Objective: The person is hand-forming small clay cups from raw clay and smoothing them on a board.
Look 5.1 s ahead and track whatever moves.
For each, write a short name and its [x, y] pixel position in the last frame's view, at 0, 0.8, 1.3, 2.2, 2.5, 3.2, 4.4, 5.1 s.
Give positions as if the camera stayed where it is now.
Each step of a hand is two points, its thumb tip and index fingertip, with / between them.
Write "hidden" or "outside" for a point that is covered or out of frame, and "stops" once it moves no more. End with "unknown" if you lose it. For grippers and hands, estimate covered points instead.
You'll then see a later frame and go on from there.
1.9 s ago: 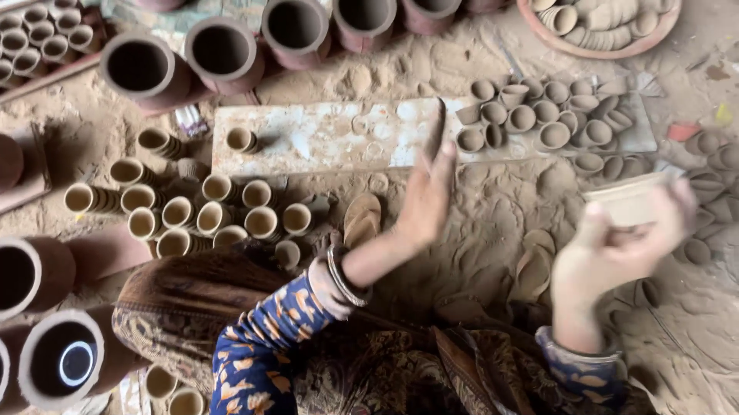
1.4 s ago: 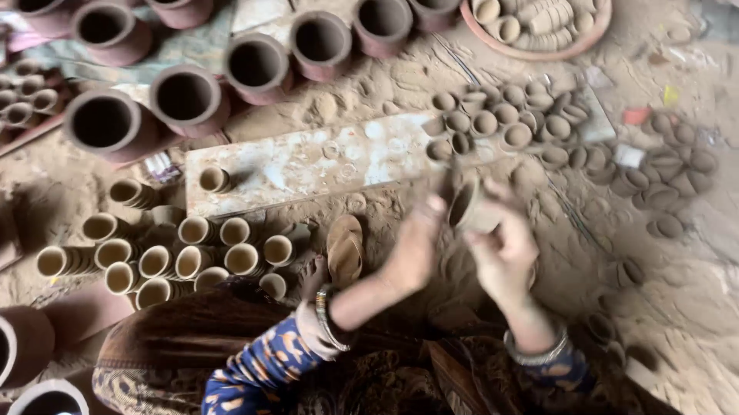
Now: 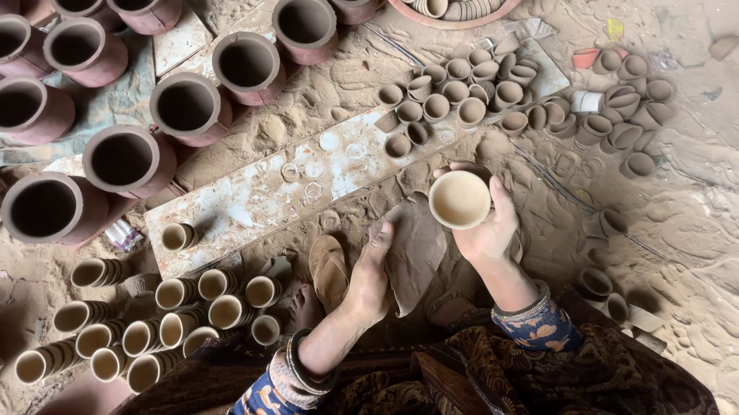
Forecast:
small beige clay cup: [460, 199] [479, 209] [479, 204] [468, 209] [466, 203] [463, 202] [457, 202] [462, 196]
grey sandpaper sheet: [416, 251] [400, 237] [420, 221] [378, 201] [402, 225] [408, 228] [383, 211] [384, 211]
left hand: [384, 225]/[405, 212] [376, 225]/[393, 203] [467, 272]/[456, 210] [378, 211]/[378, 163] [452, 258]/[457, 222] [454, 258]/[466, 224] [374, 201]/[383, 175] [377, 205]/[387, 184]
right hand: [500, 178]/[456, 167] [521, 194]/[479, 172] [517, 191]/[479, 169] [497, 191]/[458, 181] [500, 193]/[465, 179] [497, 189]/[467, 183] [500, 166]/[451, 174] [499, 173]/[463, 164]

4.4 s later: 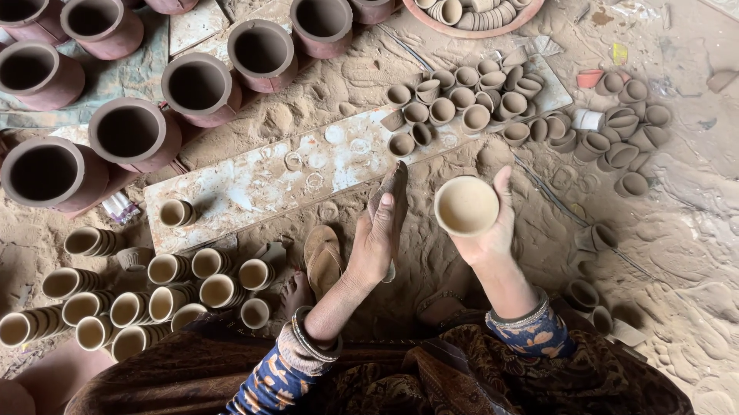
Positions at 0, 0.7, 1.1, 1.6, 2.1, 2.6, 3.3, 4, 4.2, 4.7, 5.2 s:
small beige clay cup: [466, 205] [472, 200] [502, 189] [491, 197] [477, 205] [467, 211] [472, 210] [497, 198] [496, 196] [486, 206] [504, 217]
grey sandpaper sheet: [394, 207] [394, 208] [398, 213] [397, 205] [407, 221] [404, 230] [440, 229] [386, 210] [386, 209] [392, 196] [407, 208]
left hand: [387, 197]/[395, 172] [389, 201]/[398, 181] [390, 205]/[400, 180] [404, 211]/[402, 180] [454, 249]/[470, 218] [456, 255]/[466, 226] [455, 267]/[479, 237] [376, 195]/[387, 186] [374, 193]/[385, 183] [393, 209]/[398, 181] [411, 222]/[415, 179]
right hand: [512, 173]/[463, 177] [513, 179]/[476, 167] [537, 164]/[487, 158] [526, 178]/[481, 173] [499, 176]/[475, 179] [487, 188]/[470, 190] [497, 187]/[473, 186] [525, 170]/[488, 172] [512, 171]/[476, 172] [516, 179]/[474, 174] [514, 179]/[479, 196]

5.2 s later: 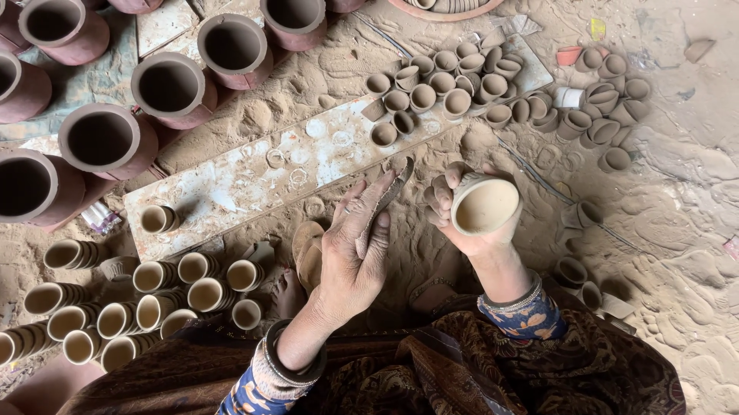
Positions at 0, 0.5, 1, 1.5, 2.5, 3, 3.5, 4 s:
small beige clay cup: [485, 205] [461, 200] [468, 208] [451, 205] [463, 202] [466, 210] [464, 202] [461, 201]
grey sandpaper sheet: [385, 202] [392, 206] [415, 248] [399, 213] [387, 207] [395, 228] [399, 212] [388, 214]
left hand: [389, 217]/[390, 172] [390, 230]/[392, 179] [401, 227]/[409, 206] [405, 221]/[400, 180] [448, 239]/[449, 200] [439, 243]/[430, 198] [445, 241]/[447, 202] [452, 247]/[453, 207]
right hand: [493, 166]/[459, 185] [493, 170]/[454, 165] [508, 181]/[464, 178] [495, 169]/[441, 169] [496, 184]/[457, 175] [507, 189]/[466, 175] [495, 185]/[458, 176] [494, 181]/[459, 171]

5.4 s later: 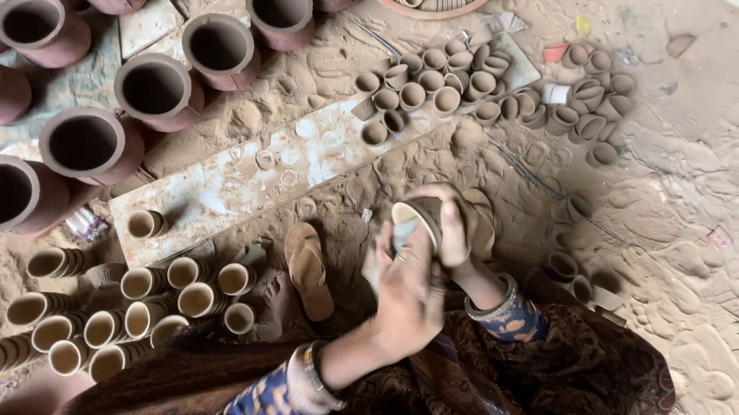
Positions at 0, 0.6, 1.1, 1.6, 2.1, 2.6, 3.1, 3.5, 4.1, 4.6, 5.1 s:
small beige clay cup: [420, 221] [407, 201] [422, 203] [428, 207] [457, 201] [404, 200] [429, 200] [474, 230] [420, 186] [428, 181] [423, 171]
grey sandpaper sheet: [395, 244] [379, 226] [394, 233] [367, 208] [340, 192] [370, 197] [362, 199] [359, 196] [379, 208] [378, 201] [382, 206]
left hand: [425, 256]/[406, 207] [409, 227]/[408, 209] [418, 229]/[415, 197] [425, 234]/[433, 210] [320, 185]/[341, 170] [332, 168]/[332, 140] [332, 173]/[381, 146] [326, 174]/[356, 159] [358, 183]/[387, 159] [349, 180]/[381, 164] [355, 184]/[378, 168]
right hand: [453, 206]/[419, 194] [426, 172]/[404, 187] [432, 186]/[410, 185] [437, 172]/[420, 192] [486, 163]/[441, 177] [395, 212]/[399, 216] [420, 227]/[432, 182] [507, 189]/[440, 190] [453, 186]/[439, 169] [465, 163]/[440, 160] [443, 178]/[428, 158]

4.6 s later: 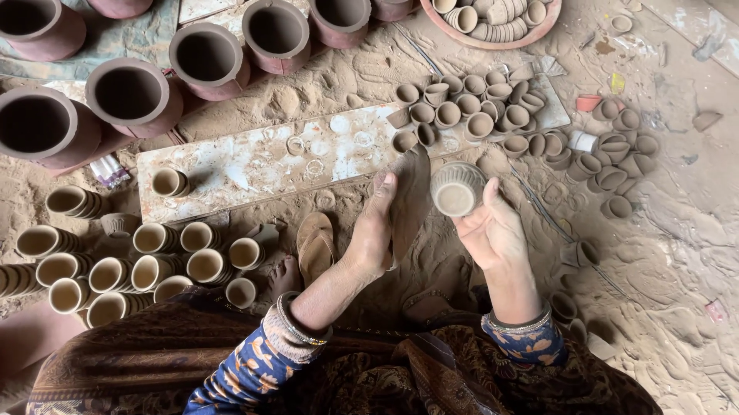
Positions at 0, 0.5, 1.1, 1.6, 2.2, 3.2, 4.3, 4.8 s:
small beige clay cup: [457, 191] [457, 181] [441, 201] [450, 195] [449, 209] [424, 209] hidden hidden
grey sandpaper sheet: [410, 202] [412, 207] [388, 212] [411, 191] [398, 215] [401, 184] [402, 217] [412, 207]
left hand: [387, 177]/[417, 167] [393, 181]/[412, 171] [434, 221]/[418, 164] [429, 210]/[430, 158] [443, 225]/[437, 179] [406, 175]/[411, 165] [460, 235]/[448, 175] [454, 229]/[454, 174]
right hand: [497, 180]/[473, 173] [477, 190]/[464, 169] [440, 219]/[434, 209] [447, 217]/[447, 202] [454, 219]/[447, 199] [435, 229]/[435, 215] stops

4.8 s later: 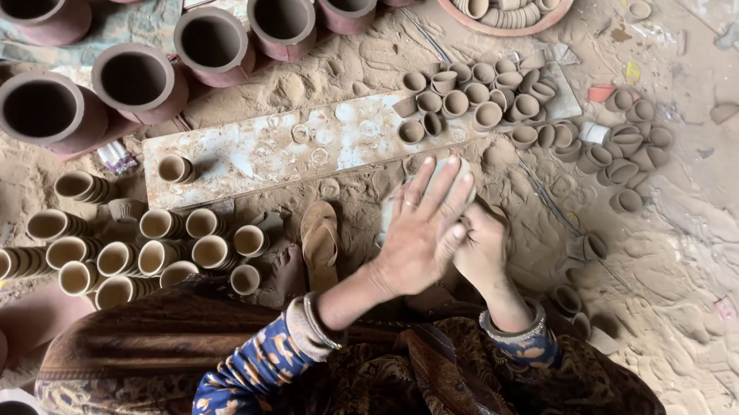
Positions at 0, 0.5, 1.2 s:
grey sandpaper sheet: [421, 202] [424, 165] [411, 203]
left hand: [464, 225]/[464, 169] [407, 165]/[432, 152] [459, 220]/[457, 160]
right hand: [443, 220]/[445, 210] [435, 232]/[435, 215] [441, 224]/[447, 223]

